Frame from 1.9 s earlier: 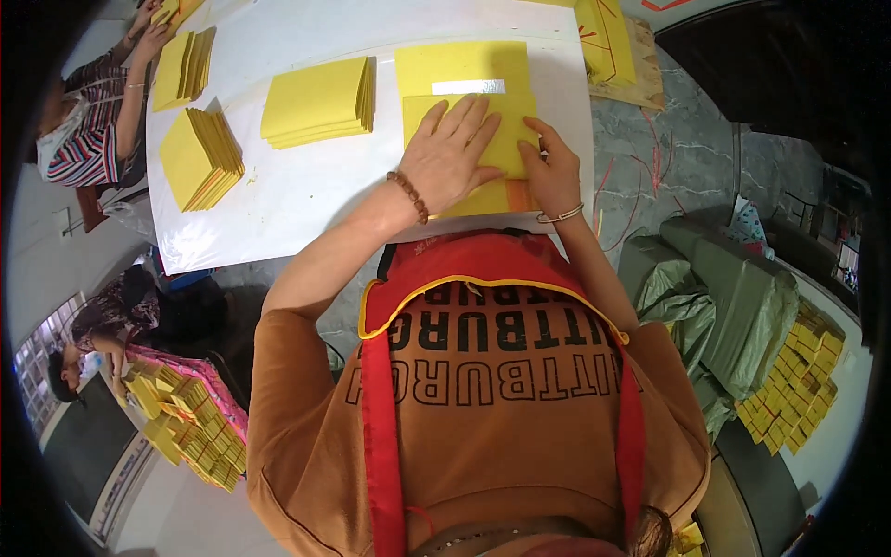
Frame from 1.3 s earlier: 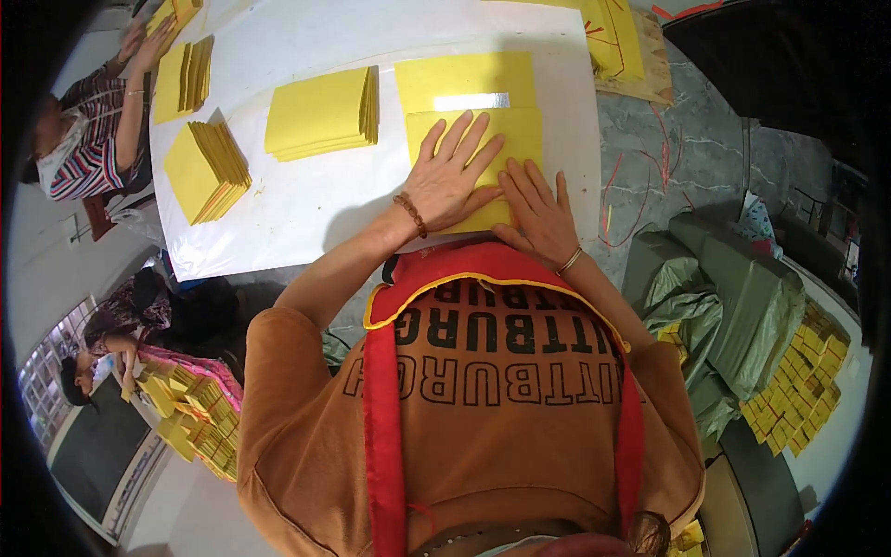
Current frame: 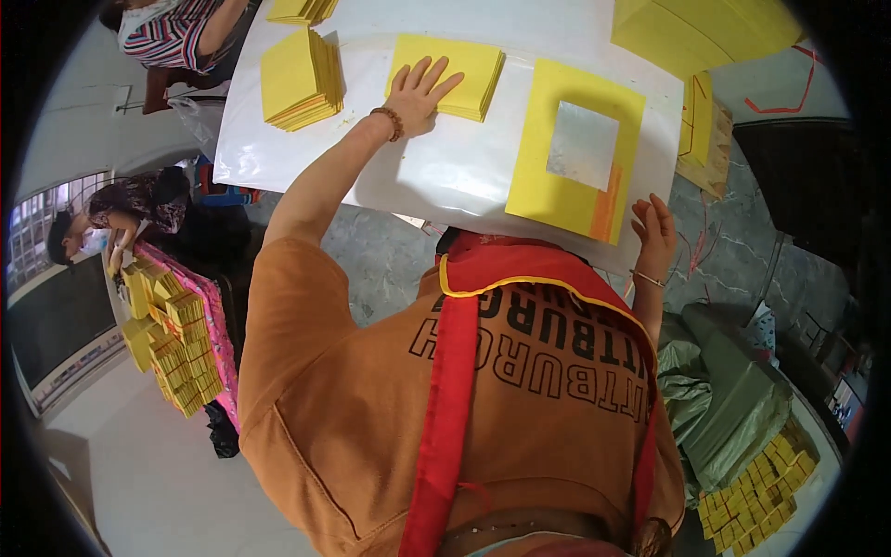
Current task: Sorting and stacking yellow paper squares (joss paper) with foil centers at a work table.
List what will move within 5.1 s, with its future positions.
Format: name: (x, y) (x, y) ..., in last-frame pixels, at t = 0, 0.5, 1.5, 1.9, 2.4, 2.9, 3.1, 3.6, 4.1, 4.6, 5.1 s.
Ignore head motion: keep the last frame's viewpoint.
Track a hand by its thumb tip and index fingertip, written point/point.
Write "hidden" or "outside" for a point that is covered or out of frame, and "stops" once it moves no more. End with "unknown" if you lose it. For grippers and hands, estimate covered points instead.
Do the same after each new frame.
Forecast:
yellow joss paper with foil center: (579, 148) (579, 148) (578, 146) (578, 145) (580, 146) (580, 134) (583, 112) stops
left hand: (429, 108)/(459, 75) (442, 104)/(469, 63) (563, 203)/(563, 197) (564, 192)/(561, 190) (540, 199)/(566, 176) (533, 150)/(540, 135) (542, 116)/(530, 117) (542, 110)/(529, 111) (561, 121)/(555, 83) (592, 165)/(606, 112) (582, 151)/(603, 127)
right hand: (651, 208)/(650, 196) (635, 194)/(638, 176) (614, 195)/(615, 185) (618, 190)/(614, 181) (606, 207)/(612, 194) (617, 175)/(617, 163) (621, 151)/(624, 138) (619, 144)/(623, 132) (614, 143)/(619, 132) (595, 168)/(613, 135) (630, 169)/(620, 144)

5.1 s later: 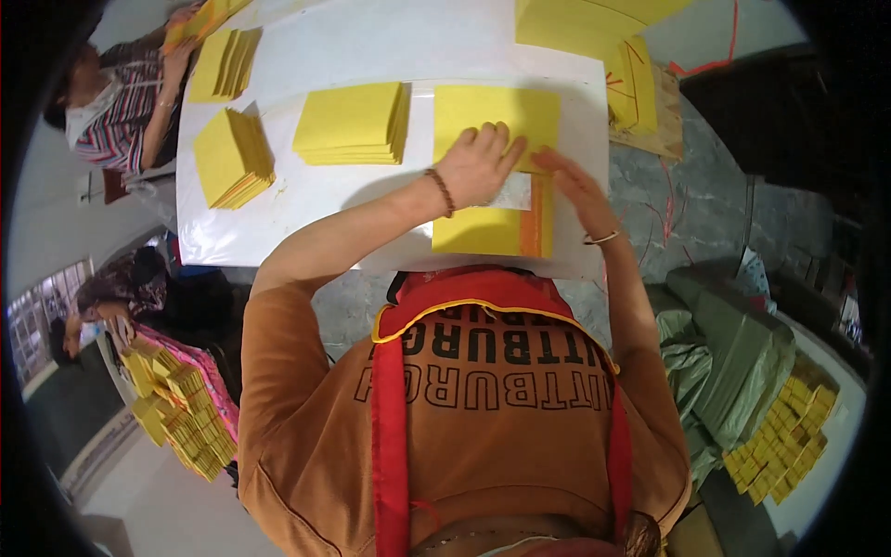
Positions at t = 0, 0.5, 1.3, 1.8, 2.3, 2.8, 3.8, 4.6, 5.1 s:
stack of folded yellow joss paper: (351, 130) (351, 130) (361, 126) (345, 122) (345, 134) (368, 144) (353, 153) stops
yellow joss paper with foil center: (497, 130) (342, 83) (357, 115) (338, 106) (339, 125) (364, 137) (346, 145) stops
left hand: (504, 169)/(519, 138) (344, 94)/(361, 63) (338, 118)/(334, 122) (330, 149)/(317, 114) (327, 144)/(327, 130) (336, 139)/(318, 126) (362, 172)/(366, 139) (378, 179)/(379, 151) (377, 175)/(376, 152)
right hand: (554, 175)/(542, 150) (571, 145)/(567, 126) (397, 132)/(423, 99) (399, 125)/(396, 89) (388, 113)/(401, 111) (404, 121)/(412, 118) (379, 220)/(375, 181) (395, 126)/(420, 108) (375, 145)/(391, 103)

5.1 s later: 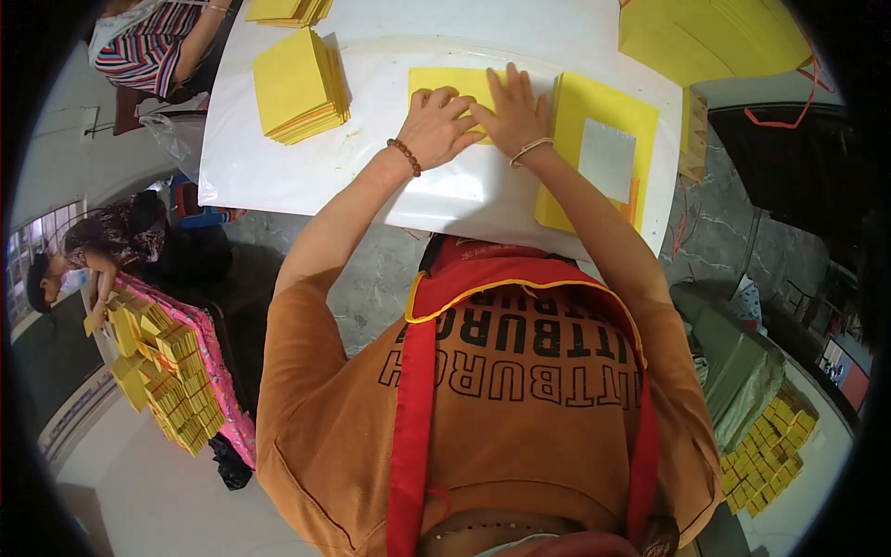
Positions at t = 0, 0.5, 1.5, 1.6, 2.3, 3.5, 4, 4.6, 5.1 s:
yellow joss paper with foil center: (603, 156) (603, 156) (594, 153) (594, 154) (622, 173) (622, 172) (628, 171) (628, 219) (621, 185)
left hand: (477, 136)/(479, 113) (471, 135)/(471, 106) (539, 144)/(538, 134) (543, 144)/(540, 134) (601, 215)/(606, 180) (602, 213)/(596, 208) (581, 212)/(598, 179) (565, 231)/(574, 214) (568, 177)/(554, 177)
right hand: (476, 106)/(498, 70) (487, 88)/(497, 69) (635, 175)/(626, 159) (632, 174)/(624, 158) (633, 201)/(630, 189) (640, 196)/(627, 188) (628, 202)/(629, 183) (641, 248)/(636, 236) (638, 200)/(650, 175)

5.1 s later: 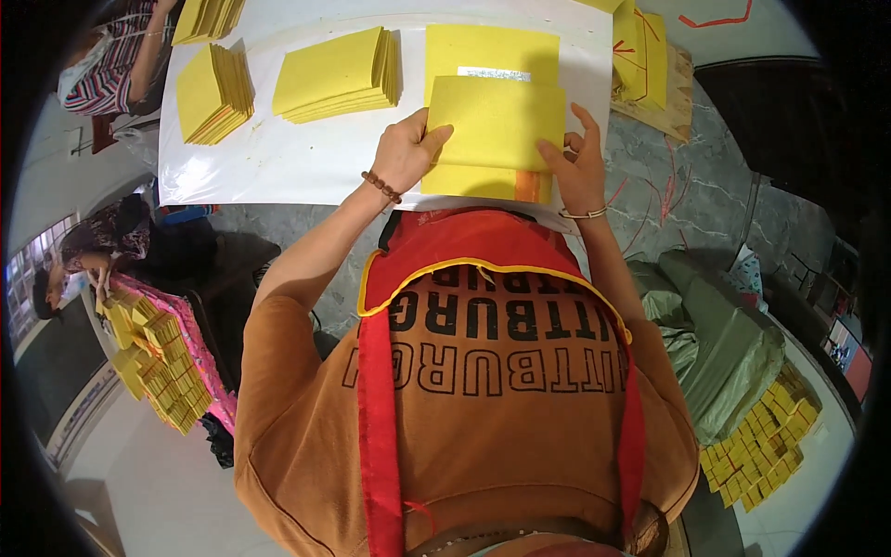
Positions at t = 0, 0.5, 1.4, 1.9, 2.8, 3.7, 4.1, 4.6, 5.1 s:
yellow joss paper with foil center: (496, 124) (492, 119) (491, 119) (482, 113) (340, 73) (325, 61) stops
left hand: (448, 128)/(439, 132) (450, 123)/(438, 106) (504, 173)/(516, 118) (494, 130)/(515, 97) (356, 107)/(363, 59) (489, 186)/(501, 162) (495, 164)/(493, 158) (491, 151)/(490, 153) (440, 183)/(464, 129)
right hand: (543, 142)/(560, 113) (541, 135)/(562, 116) (514, 200)/(523, 157) (610, 162)/(602, 143) (593, 157)/(590, 145) (547, 144)/(550, 125) (548, 145)/(551, 125) (552, 142)/(552, 125) (530, 170)/(535, 151)

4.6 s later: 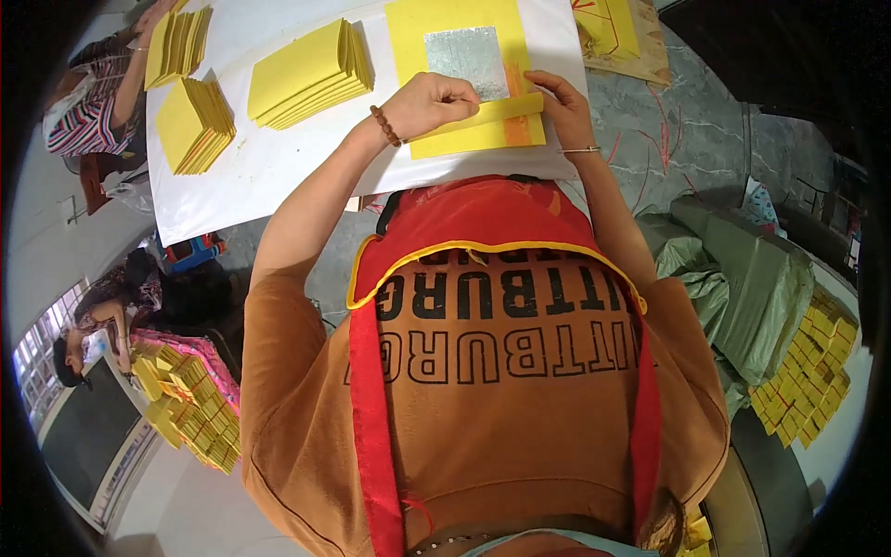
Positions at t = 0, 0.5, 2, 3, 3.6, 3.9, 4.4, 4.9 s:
yellow joss paper with foil center: (464, 67) (464, 69) (468, 80) (464, 79) (401, 26) (308, 63) (316, 66) (296, 64)
left hand: (473, 109)/(473, 113) (430, 150)/(441, 93) (424, 93)/(402, 69) (485, 110)/(487, 68) (376, 53)/(400, 10) (300, 90)/(312, 56) (325, 98)/(323, 58) (333, 99)/(335, 42)
right hand: (533, 91)/(528, 75) (518, 125)/(518, 103) (521, 90)/(524, 69) (504, 152)/(510, 107) (571, 86)/(565, 72) (555, 98)/(549, 84) (554, 94)/(551, 79) (540, 93)/(539, 72)

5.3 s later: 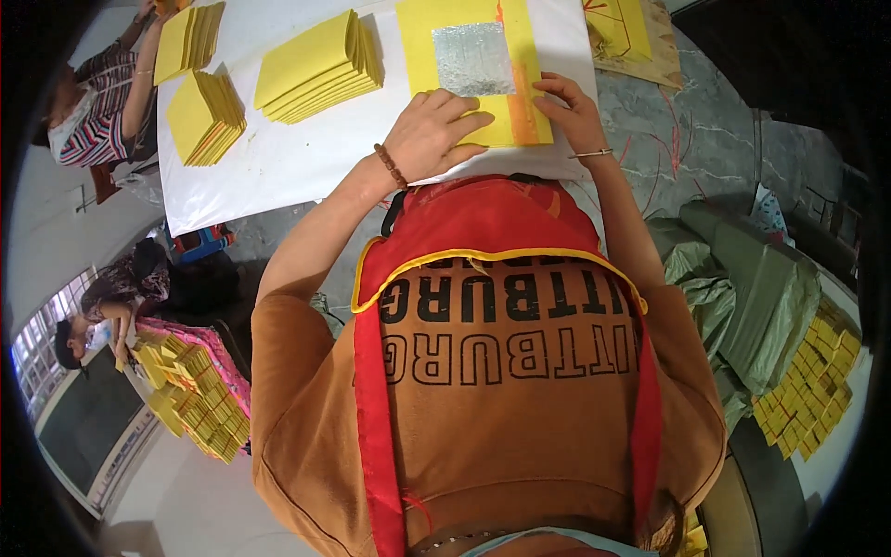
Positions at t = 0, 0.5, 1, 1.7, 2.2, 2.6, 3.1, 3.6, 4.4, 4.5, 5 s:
yellow joss paper with foil center: (472, 63) (472, 62) (471, 61) (472, 62) (486, 87) (477, 77) (472, 75) (470, 79) (475, 75) (479, 78) (297, 32)
left hand: (477, 146)/(488, 115) (475, 120)/(472, 117) (467, 110)/(466, 113) (428, 109)/(444, 87) (438, 104)/(424, 115) (432, 87)/(431, 96) (419, 89)/(410, 73) (502, 101)/(500, 57) (500, 111)/(511, 75) (499, 109)/(507, 79) (307, 51)/(319, 13)
right hand: (538, 100)/(535, 84) (541, 93)/(535, 85) (551, 88)/(536, 86) (542, 93)/(537, 78) (534, 117)/(533, 99) (528, 83)/(544, 63) (526, 82)/(540, 69) (524, 87)/(536, 76) (557, 96)/(538, 84) (593, 82)/(568, 74) (596, 102)/(578, 96)

